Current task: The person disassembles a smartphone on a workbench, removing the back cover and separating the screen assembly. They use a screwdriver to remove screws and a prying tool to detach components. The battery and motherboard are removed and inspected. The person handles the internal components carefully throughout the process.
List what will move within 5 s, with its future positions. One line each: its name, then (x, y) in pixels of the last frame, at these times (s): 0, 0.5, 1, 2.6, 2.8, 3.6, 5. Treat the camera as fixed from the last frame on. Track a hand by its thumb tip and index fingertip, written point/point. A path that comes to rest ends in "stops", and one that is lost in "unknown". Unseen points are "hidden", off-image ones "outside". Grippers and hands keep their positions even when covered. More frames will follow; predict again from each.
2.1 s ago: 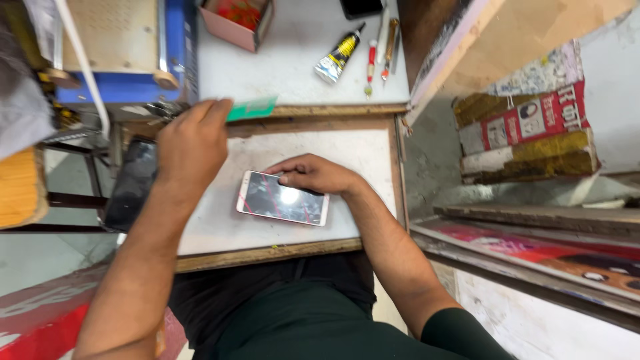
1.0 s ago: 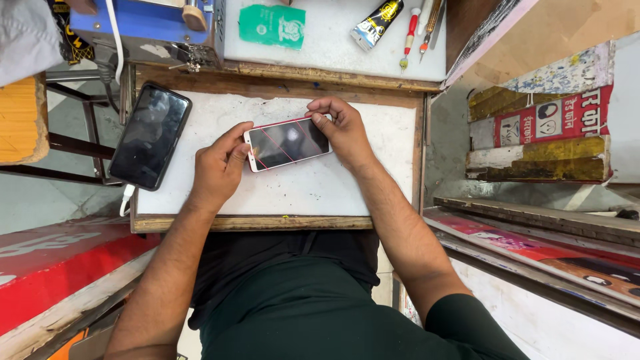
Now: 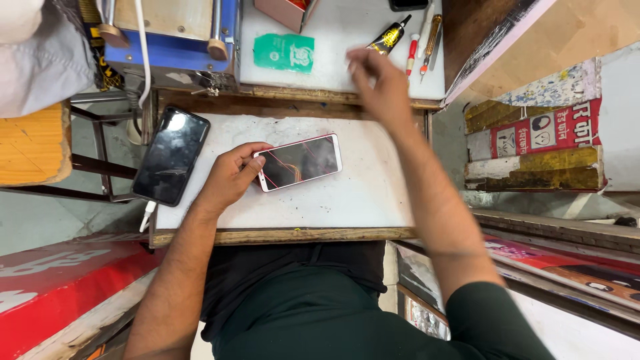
white phone with rubber bands: (298, 162) (288, 160) (285, 156) hidden hidden hidden hidden
phone body with white battery: hidden hidden outside (318, 165) (322, 165) (305, 174) (265, 138)
dark red phone back cover: hidden hidden hidden hidden hidden (305, 172) (268, 135)
left hand: (266, 158)/(276, 146) (258, 151)/(269, 141) (255, 146)/(265, 135) unknown

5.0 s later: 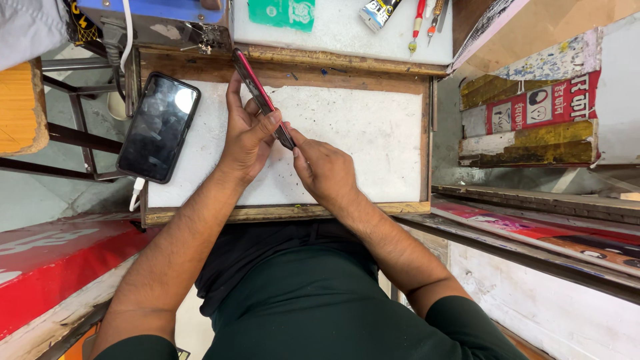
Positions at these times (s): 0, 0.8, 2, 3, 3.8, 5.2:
phone body with white battery: (263, 100) (257, 98) (285, 107) (296, 122) (312, 135) (280, 119)
dark red phone back cover: (266, 97) (266, 89) hidden hidden hidden (281, 112)
left hand: (286, 108)/(242, 57) (291, 110)/(226, 55) (312, 143)/(259, 63) (306, 149)/(271, 86) (311, 152)/(303, 111) (270, 113)/(257, 85)
right hand: (295, 152)/(291, 129) (301, 146)/(293, 122) (309, 98)/(303, 75) (332, 116)/(322, 102) (342, 133)/(324, 109) (331, 138)/(313, 122)

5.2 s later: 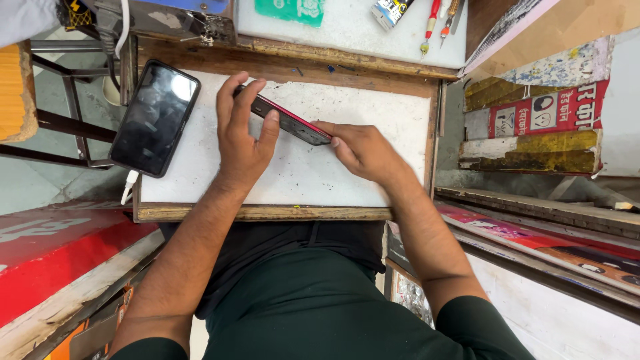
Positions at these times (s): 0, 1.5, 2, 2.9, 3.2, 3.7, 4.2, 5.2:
phone body with white battery: (283, 119) (289, 138) (307, 153) (304, 159) (304, 158) (303, 146) (305, 146) (313, 148)
dark red phone back cover: (285, 112) (291, 129) (304, 134) (308, 138) (310, 137) (272, 107) (253, 104) (253, 104)
left hand: (273, 112)/(261, 83) (292, 134)/(268, 127) (280, 151)/(284, 129) (275, 154)/(285, 138) (275, 152)/(287, 138) (251, 121)/(242, 96) (269, 160)/(263, 135) (299, 171)/(298, 147)
right hand: (335, 141)/(318, 124) (305, 166)/(290, 99) (327, 154)/(306, 99) (336, 154)/(344, 146) (340, 152)/(342, 149) (354, 147)/(352, 131) (347, 169)/(349, 143) (319, 130)/(321, 123)

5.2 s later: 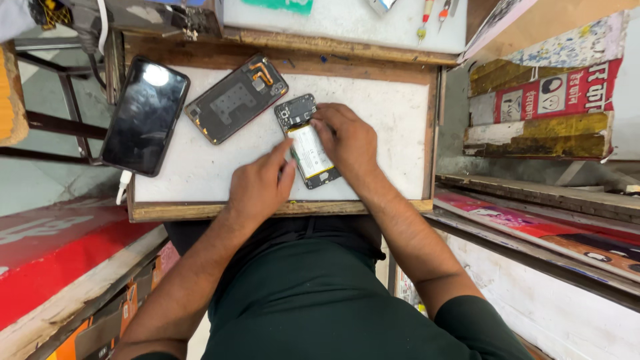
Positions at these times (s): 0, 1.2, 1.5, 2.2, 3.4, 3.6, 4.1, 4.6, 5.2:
red and white screwdriver: (426, 13) (426, 13) (426, 13) (426, 13) (272, 90) (265, 97) (269, 95) hidden hidden
left hand: (294, 166)/(293, 141) (275, 139)/(272, 132) (198, 79)/(196, 72) (270, 98)/(274, 88) (283, 98)/(266, 60) (275, 95)/(252, 49) (284, 99)/(272, 71) (302, 101)/(295, 78) (302, 98)/(299, 74)
right hand: (313, 122)/(315, 115) (330, 127)/(319, 121) (328, 129)/(318, 123) (390, 68)/(397, 46) (297, 140)/(303, 128) (302, 136)/(305, 121) (333, 103)/(331, 87) (333, 104)/(331, 87) (329, 106)/(324, 93)

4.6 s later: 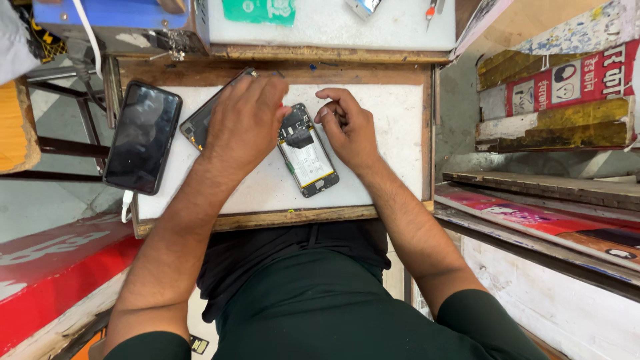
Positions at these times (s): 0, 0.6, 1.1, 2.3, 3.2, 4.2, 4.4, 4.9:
red and white screwdriver: hidden hidden hidden (286, 109) (287, 98) (253, 93) (262, 93) (263, 98)
left hand: (290, 112)/(280, 89) (290, 108)/(284, 86) (290, 107)/(284, 87) (288, 106)/(292, 78) (295, 102)/(294, 76) (277, 90)/(248, 30) (287, 94)/(271, 41) (283, 95)/(267, 47)
right hand: (325, 111)/(321, 95) (321, 113)/(315, 101) (320, 114)/(314, 103) (351, 253)/(351, 252) (273, 230)/(266, 222) (264, 224)/(259, 210) (265, 224)/(259, 209) (259, 220)/(256, 202)

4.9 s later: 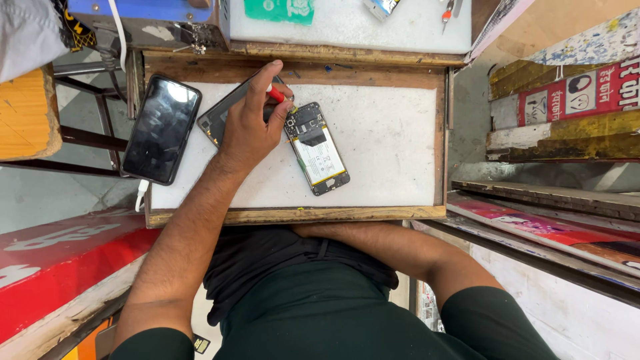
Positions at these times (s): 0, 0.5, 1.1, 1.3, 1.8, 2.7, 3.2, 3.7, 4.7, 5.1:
red and white screwdriver: (277, 95) (283, 101) (284, 108) (287, 105) (295, 98) (259, 102) (268, 105) hidden hidden (276, 92)
left hand: (298, 92)/(285, 43) (297, 101)/(294, 62) (295, 112)/(287, 85) (301, 112)/(296, 84) (301, 105)/(298, 63) (276, 101)/(252, 65) (280, 107)/(265, 76) (287, 114)/(278, 94) (288, 109)/(280, 91) (286, 106)/(280, 82)
right hand: (267, 218)/(264, 200) (265, 219)/(263, 198) (270, 263)/(254, 246) (260, 296)/(238, 296) (245, 275)/(220, 282) (247, 283)/(223, 284) (247, 282)/(223, 282) (248, 281)/(224, 283) (313, 141)/(325, 110) (311, 126)/(324, 106)

